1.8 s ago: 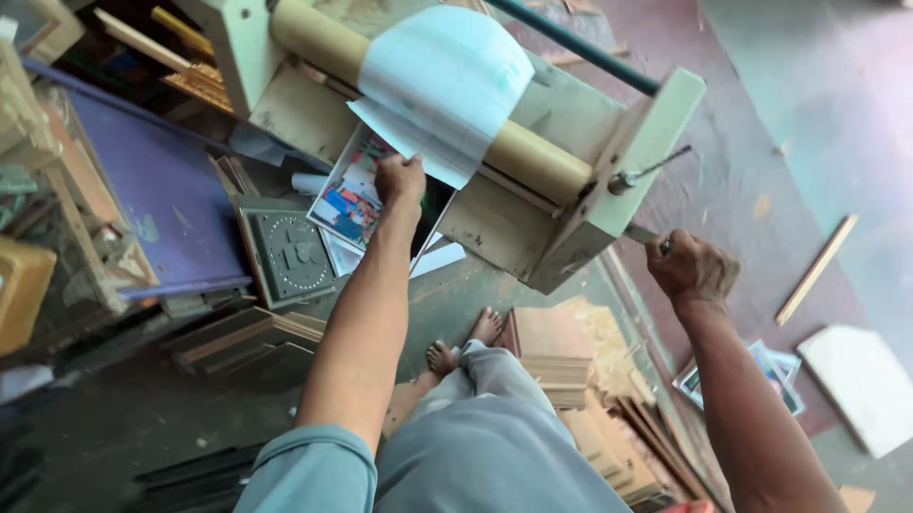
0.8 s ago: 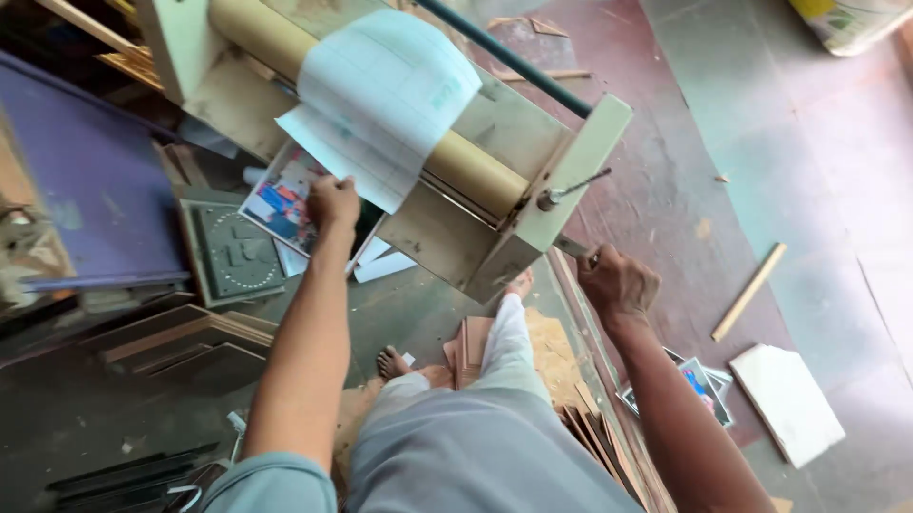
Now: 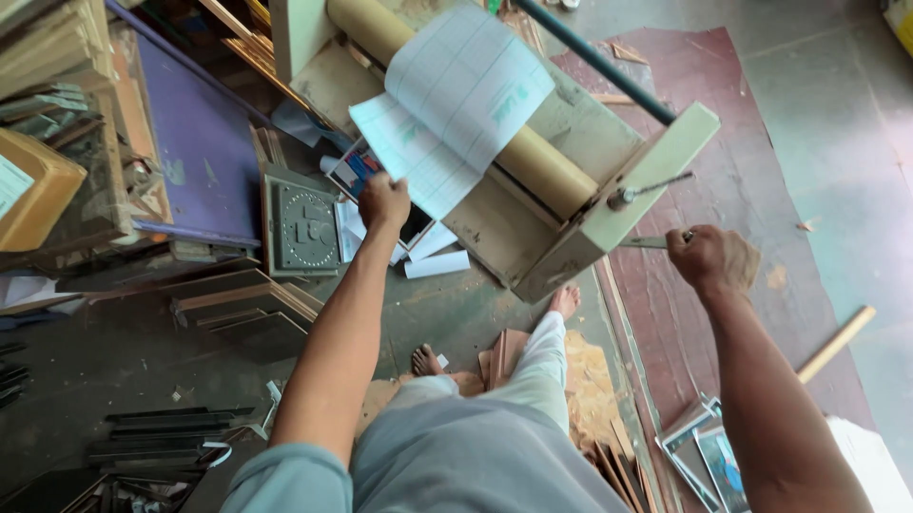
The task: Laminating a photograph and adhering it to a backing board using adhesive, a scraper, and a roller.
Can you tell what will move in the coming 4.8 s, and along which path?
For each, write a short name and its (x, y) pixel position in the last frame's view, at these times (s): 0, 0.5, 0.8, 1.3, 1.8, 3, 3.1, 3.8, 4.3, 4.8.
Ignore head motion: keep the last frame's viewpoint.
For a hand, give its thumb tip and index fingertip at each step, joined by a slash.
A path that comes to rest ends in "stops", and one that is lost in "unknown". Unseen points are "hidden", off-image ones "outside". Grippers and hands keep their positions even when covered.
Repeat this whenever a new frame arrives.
group photograph mounted on a board: (368, 178) (478, 97) (498, 54) (527, 34) (558, 12) (574, 14) (574, 14) (550, 37) outside (762, 197)
white laminating film backing paper: (454, 107) (419, 151) (382, 163) (361, 168) (376, 26) (906, 127) outside (600, 375) stops
metal laminator crank handle: (649, 242) (624, 255) (610, 291) (679, 212) (681, 180) (651, 219) (654, 218) (635, 236) (620, 251) (620, 251)
left hand: (405, 179)/(397, 188) (378, 217)/(370, 225) (341, 242)/(334, 249) (296, 241)/(288, 248) outside (699, 172)/(697, 184) (698, 170)/(695, 180) (615, 21)/(573, 17) outside outside
right hand: (677, 232)/(684, 246) (621, 260)/(624, 272) (616, 316)/(619, 337) (700, 202)/(694, 229) (688, 201)/(682, 227) (680, 203)/(672, 230) (681, 203)/(674, 230) (664, 226)/(667, 220) (702, 221)/(710, 214) (886, 315)/(851, 291)

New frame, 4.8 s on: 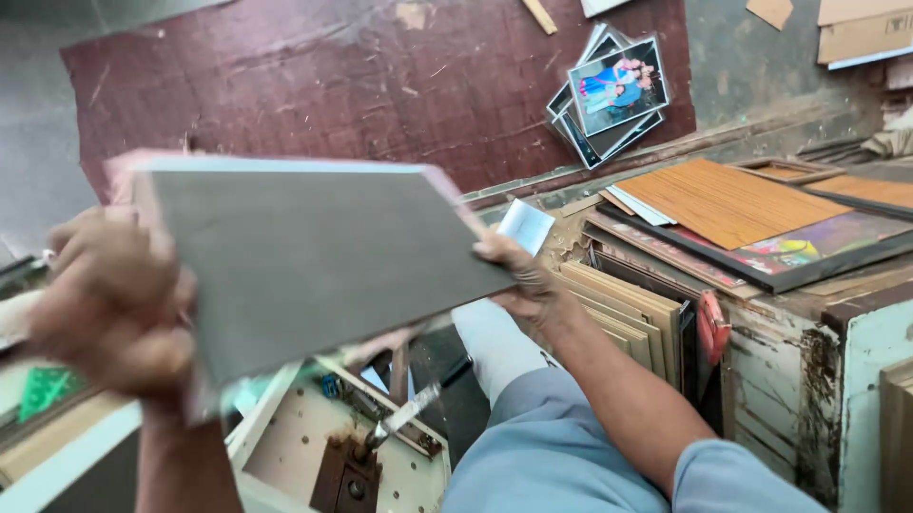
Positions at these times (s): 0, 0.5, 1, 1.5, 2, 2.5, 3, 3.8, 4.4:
group photograph mounted on a board: (321, 264) (613, 127) (609, 91) stops
left hand: (18, 243)/(102, 259) (320, 302)/(311, 302) (335, 390)/(331, 366) outside outside unknown
right hand: (481, 251)/(445, 214) (638, 167)/(636, 164) (578, 265)/(568, 268) outside outside outside outside outside outside

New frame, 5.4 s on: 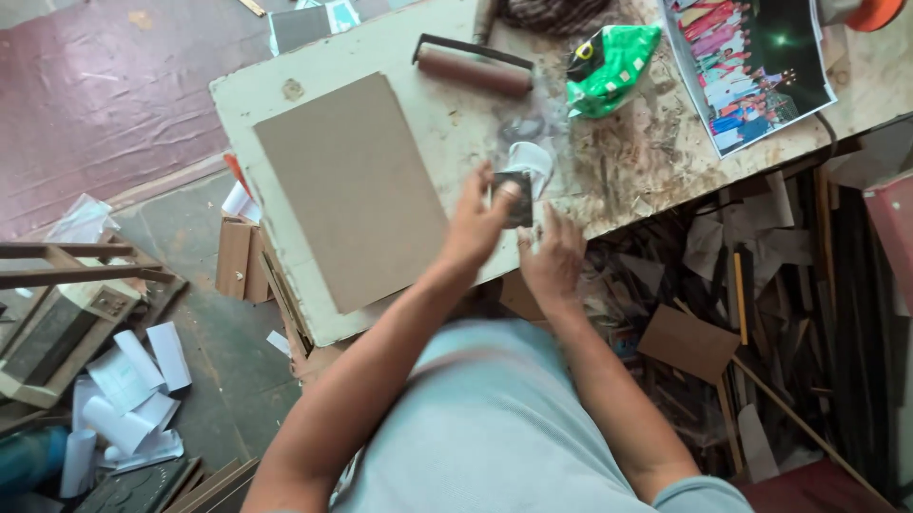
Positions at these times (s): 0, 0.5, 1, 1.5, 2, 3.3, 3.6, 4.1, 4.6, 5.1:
small dark flat scraper: (514, 198) (523, 194) (568, 152) (543, 182) (549, 154) (527, 197) (546, 185) (450, 281) (527, 217) (558, 207)
left hand: (510, 189)/(488, 162) (522, 195)/(494, 189) (478, 161)/(490, 134) (486, 180)/(497, 137) (446, 119)/(464, 86) (489, 137)/(494, 122) (469, 130)/(484, 85) (355, 202)/(331, 140) (484, 148)/(495, 136) (484, 149)/(489, 127)
right hand: (520, 233)/(548, 202) (537, 232)/(542, 193) (578, 145)/(568, 126) (557, 180)/(542, 174) (545, 162)/(537, 160) (533, 193)/(521, 191) (552, 183)/(538, 178) (471, 274)/(447, 274) (537, 206)/(519, 208) (564, 206)/(553, 194)

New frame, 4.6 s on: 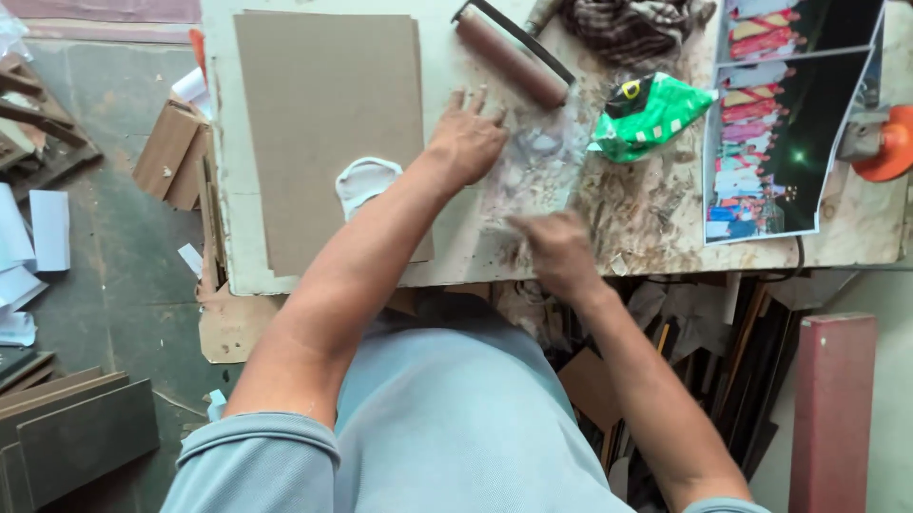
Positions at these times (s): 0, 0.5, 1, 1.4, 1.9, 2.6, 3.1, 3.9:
small dark flat scraper: (511, 228) (548, 229) (522, 223) (427, 240) (430, 195) (233, 168) (247, 127) (253, 120)
brown rectangular backing board: (332, 140) (332, 140) (332, 140) (332, 140) (313, 154) (306, 143) (307, 137) (309, 154)
left hand: (496, 140)/(511, 133) (494, 141)/(508, 120) (334, 206)/(290, 169) (302, 257)/(265, 239) (197, 269)/(266, 210) (205, 239)/(282, 199) (216, 238)/(267, 187) (197, 259)/(254, 198)
right hand: (529, 224)/(509, 219) (554, 234)/(548, 217) (540, 225)/(533, 217) (441, 238)/(428, 230) (431, 201)/(426, 200) (251, 178)/(233, 158) (271, 146)/(261, 133) (266, 111)/(238, 101)

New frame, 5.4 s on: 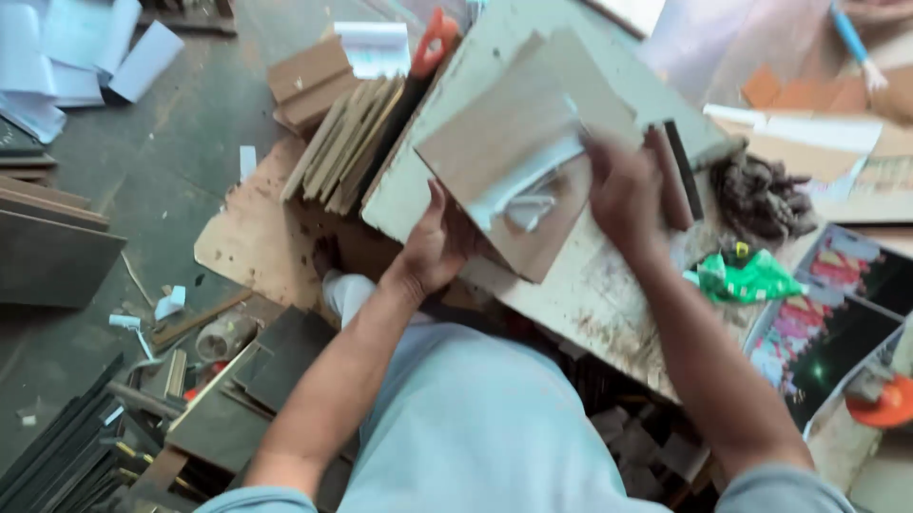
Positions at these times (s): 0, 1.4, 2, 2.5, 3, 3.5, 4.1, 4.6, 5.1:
small dark flat scraper: (588, 143) (582, 188) (570, 165) (577, 192) (669, 114) (643, 115) (567, 293) (523, 216) (498, 140)
brown rectangular backing board: (524, 150) (536, 141) (531, 141) (534, 151) (533, 155) (522, 172) (524, 179) (551, 144) (532, 135)
left hand: (431, 182)/(486, 172) (461, 190)/(499, 175) (454, 195)/(496, 184) (457, 194)/(496, 178) (459, 197)/(493, 184) (443, 215)/(482, 207) (483, 175)/(540, 186) (432, 183)/(484, 169) (432, 180)/(479, 165)
right hand: (583, 196)/(575, 189) (594, 203)/(584, 186) (568, 199)/(559, 179) (598, 196)/(586, 177) (683, 114)/(678, 99) (663, 113)/(654, 108) (596, 286)/(575, 267) (550, 213)/(530, 203) (510, 148)/(490, 129)

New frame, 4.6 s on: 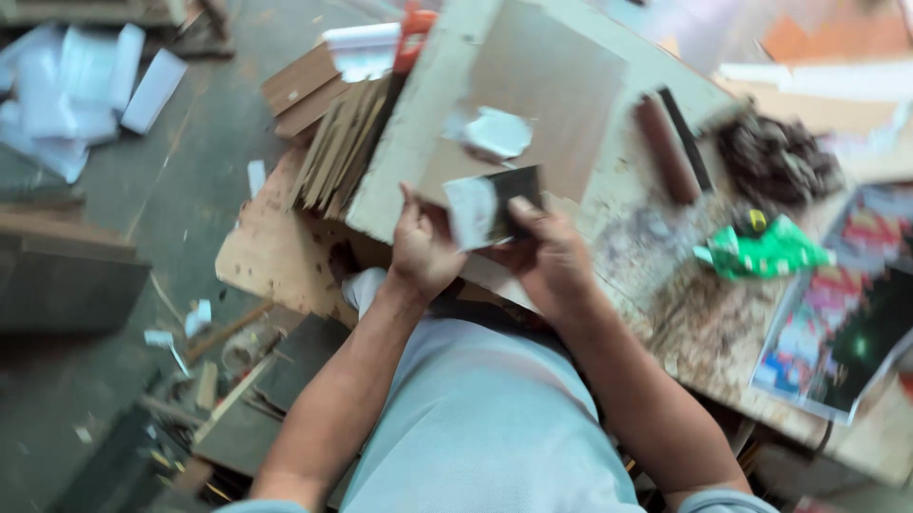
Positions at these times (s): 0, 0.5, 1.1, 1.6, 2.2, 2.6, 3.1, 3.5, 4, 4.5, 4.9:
small dark flat scraper: (494, 207) (463, 131) (464, 143) (528, 96) (457, 240) (477, 254) (562, 170) (516, 262) (534, 230) (649, 123) (572, 35)
brown rectangular backing board: (525, 128) (494, 122) (486, 137) (490, 130) (496, 117) (499, 122) (508, 122) (509, 129) (508, 135) (497, 137) (500, 145)
left hand: (402, 182)/(456, 161) (402, 178)/(450, 158) (393, 184)/(453, 161) (392, 180)/(454, 156) (405, 180)/(457, 161) (408, 181)/(457, 163) (414, 184)/(468, 161) (427, 180)/(470, 160) (406, 189)/(462, 171) (415, 201)/(457, 175) (396, 196)/(454, 181)
right hand: (520, 201)/(501, 192) (476, 137)/(452, 120) (471, 155)/(452, 142) (523, 116)/(516, 89) (478, 248)/(464, 220) (518, 249)/(490, 233) (563, 179)/(553, 168) (548, 266)/(519, 252) (520, 261)/(517, 233) (661, 152)/(665, 123) (569, 42)/(574, 38)

